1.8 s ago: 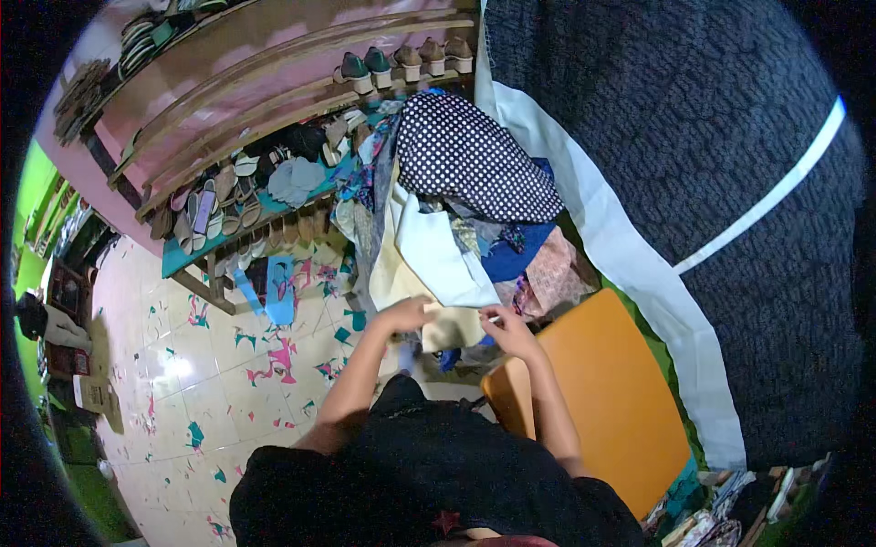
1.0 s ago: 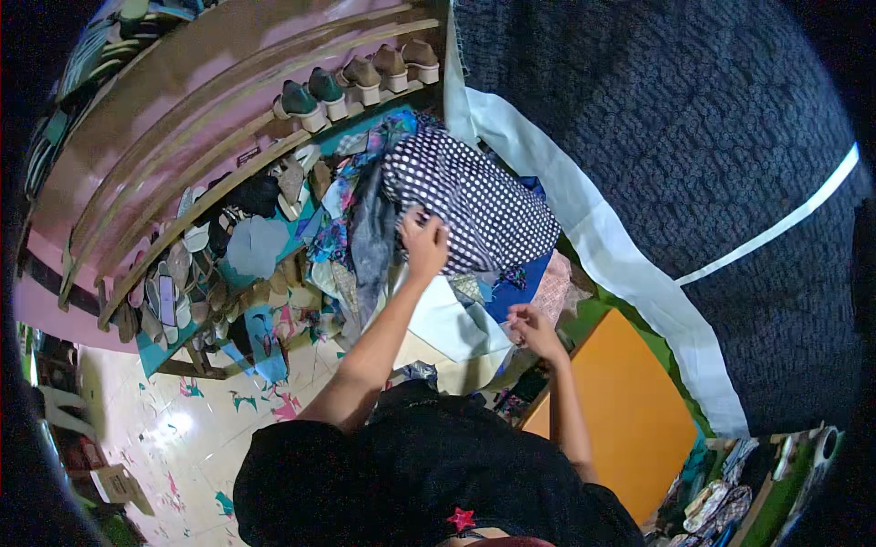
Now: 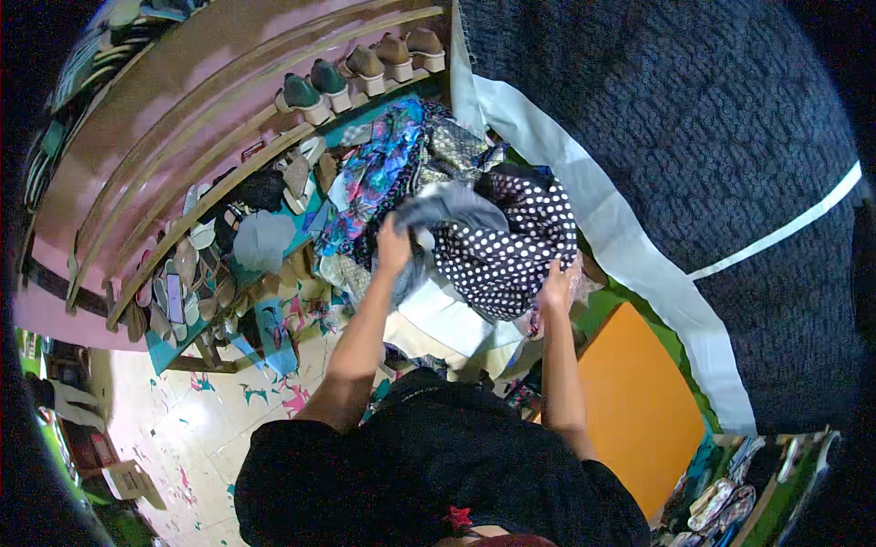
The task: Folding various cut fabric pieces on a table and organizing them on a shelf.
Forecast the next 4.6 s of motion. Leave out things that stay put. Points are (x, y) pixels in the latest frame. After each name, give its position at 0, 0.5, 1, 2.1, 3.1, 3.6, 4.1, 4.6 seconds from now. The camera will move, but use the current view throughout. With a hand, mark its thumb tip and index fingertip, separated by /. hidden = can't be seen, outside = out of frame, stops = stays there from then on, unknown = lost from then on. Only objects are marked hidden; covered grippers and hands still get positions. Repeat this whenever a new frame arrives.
black and white polka-dot fabric: (509, 249) (551, 260) (573, 273) (627, 388) (646, 411) (638, 417) (646, 415) (684, 393)
grey fabric with white and cream layers: (431, 246) (414, 187) (428, 202) (438, 210) stops
left hand: (403, 228)/(399, 214) (361, 107)/(364, 95) (442, 201)/(427, 176) (543, 400)/(544, 380) (565, 406)/(564, 411) (614, 373)/(599, 348) (681, 346)/(676, 349) (664, 272)/(649, 267)
right hand: (556, 256)/(554, 252) (618, 281)/(611, 269) (638, 301)/(627, 283) (633, 457)/(626, 455) (641, 461)/(648, 453) (656, 459)/(652, 459) (630, 430)/(653, 429) (666, 450)/(682, 455)

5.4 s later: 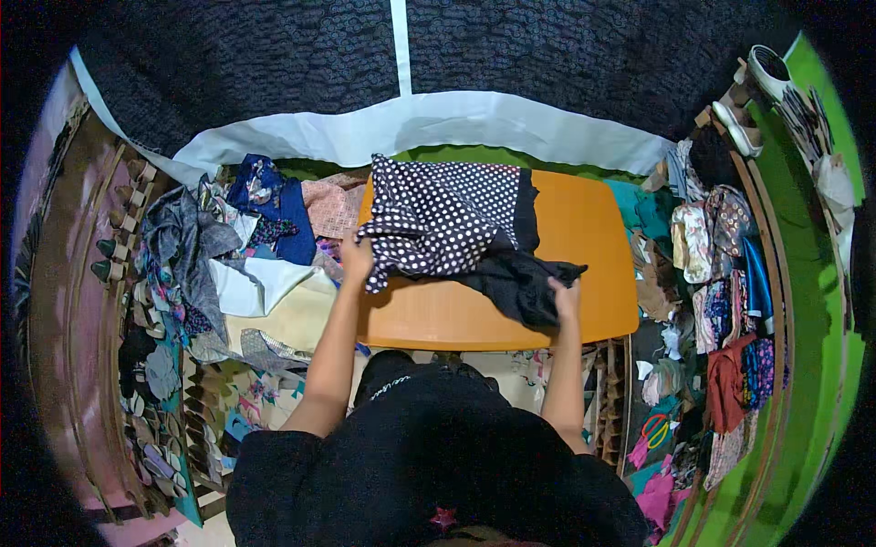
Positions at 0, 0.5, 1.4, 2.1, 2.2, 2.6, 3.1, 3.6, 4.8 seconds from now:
black and white polka-dot fabric: (452, 230) (447, 269) (462, 294) (472, 301) (463, 288) (452, 283) (458, 280) (451, 315) (456, 347)
left hand: (364, 238)/(359, 229) (346, 323)/(323, 308) (349, 260)/(355, 267) (407, 275)/(401, 279) (466, 320)/(464, 319) (524, 377)/(527, 369) (382, 330)/(357, 322) (340, 372)/(343, 359) (310, 368)/(320, 355)
right hand: (548, 278)/(572, 276) (575, 324)/(595, 331) (582, 362)/(589, 361) (571, 365)/(569, 360) (573, 363)/(574, 367) (533, 340)/(521, 347) (544, 345)/(542, 338) (594, 352)/(592, 334) (626, 403)/(619, 384)

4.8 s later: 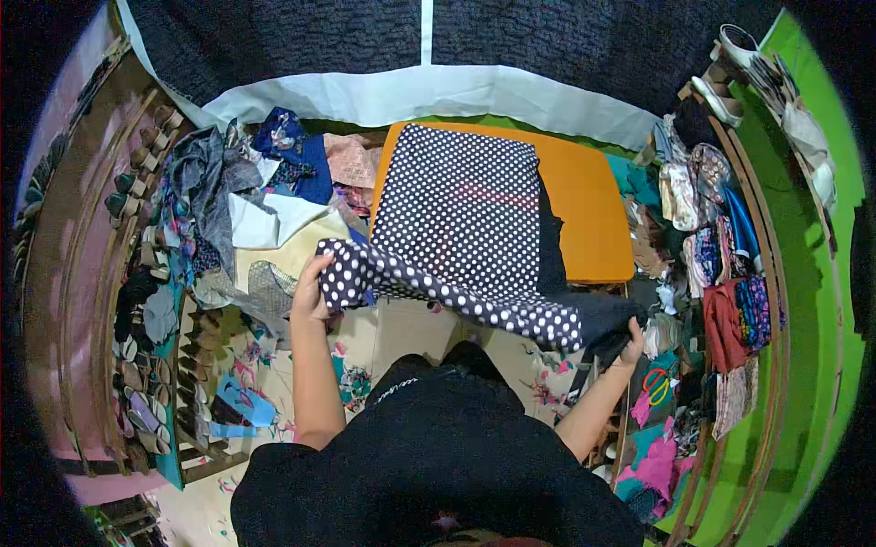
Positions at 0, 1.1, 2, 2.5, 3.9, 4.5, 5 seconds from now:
black and white polka-dot fabric: (468, 239) (478, 206) (487, 199) (469, 191) (459, 196) (457, 204) (457, 204)
left hand: (328, 255)/(339, 247) (422, 193)/(409, 177) (502, 138)/(501, 134) (487, 109)/(485, 114) (485, 233)/(481, 202) (426, 223)/(421, 201) (359, 234)/(375, 216)
right hand: (629, 320)/(620, 304) (561, 213)/(582, 212) (532, 238)/(551, 234) (510, 238)/(530, 234) (506, 202)/(528, 189) (499, 230)/(498, 209) (555, 257)/(546, 226)

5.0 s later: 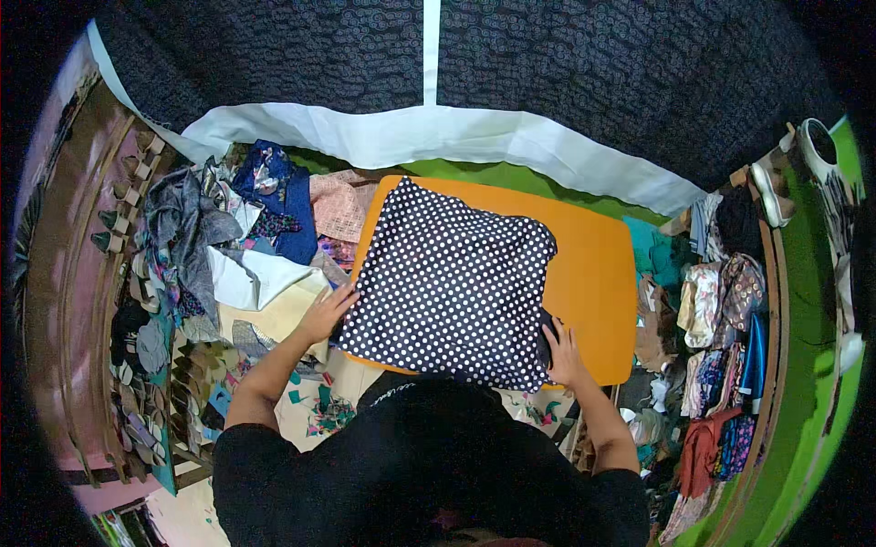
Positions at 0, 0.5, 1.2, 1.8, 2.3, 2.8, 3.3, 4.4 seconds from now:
left hand: (340, 314)/(358, 296) (348, 325)/(368, 307) (348, 270)/(350, 270) (370, 257)/(362, 244) (406, 266)/(393, 243) (406, 284)/(382, 267) (438, 284)/(439, 282) (409, 322)/(430, 311)
right hand: (549, 360)/(547, 325) (537, 343)/(504, 341) (536, 325)/(534, 313) (550, 308)/(542, 301) (534, 286)/(561, 268) (504, 284)/(521, 266) (467, 260)/(481, 248) (495, 303)/(478, 298)

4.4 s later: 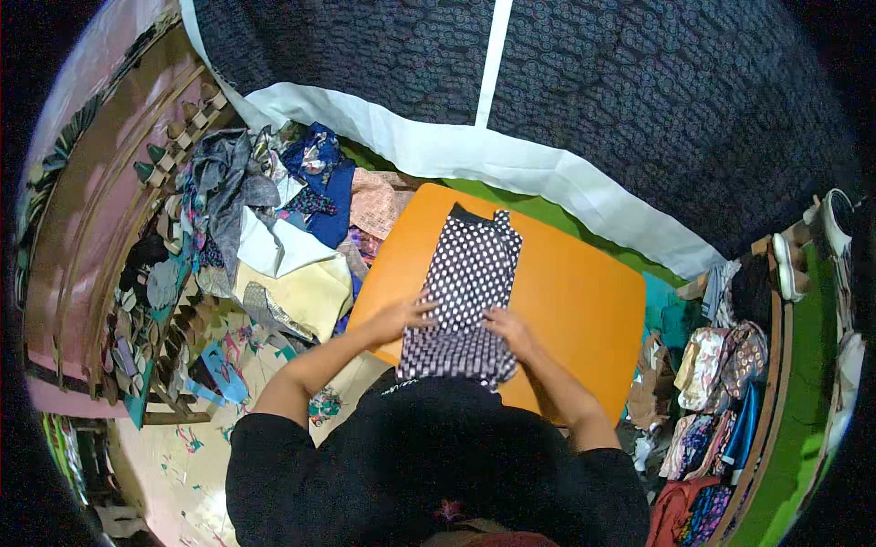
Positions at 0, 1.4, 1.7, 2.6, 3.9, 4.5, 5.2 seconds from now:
black and white polka-dot fabric: (465, 298) (469, 278) (474, 288) (474, 332) outside (658, 538) (656, 538)
left hand: (416, 322)/(439, 315) (469, 297)/(466, 262) (480, 296)/(475, 265) (442, 325)/(438, 312) outside/(613, 542) (646, 527)/(665, 506) outside
right hand: (502, 323)/(488, 314) (492, 289)/(512, 269) (475, 263)/(490, 238) (498, 339)/(516, 345) outside unknown

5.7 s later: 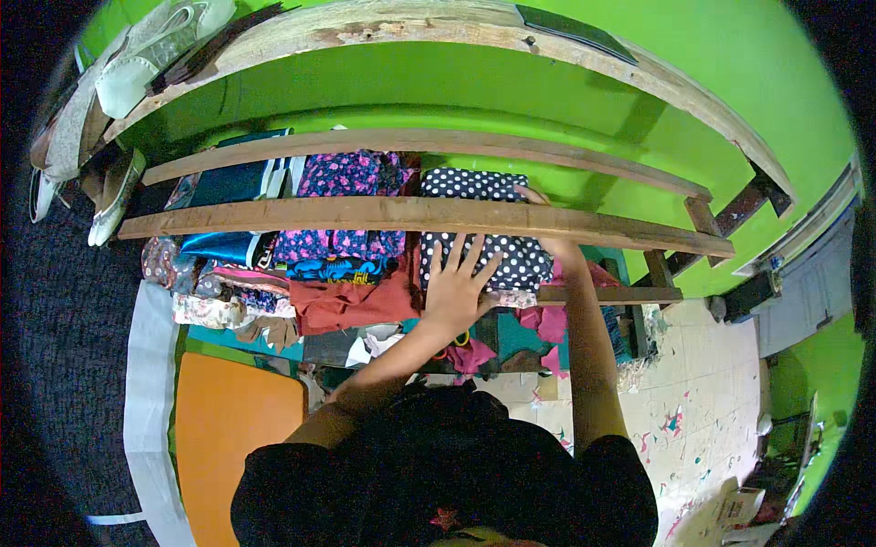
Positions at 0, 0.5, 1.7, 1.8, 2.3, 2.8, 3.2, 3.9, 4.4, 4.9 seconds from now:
left hand: (494, 295)/(499, 254) (490, 322)/(500, 265) (359, 527)/(335, 523) outside outside outside outside outside unknown
right hand: (520, 217)/(516, 196) (462, 226)/(460, 202) (379, 501)/(366, 492) (362, 526)/(350, 518) outside outside outside outside outside outside

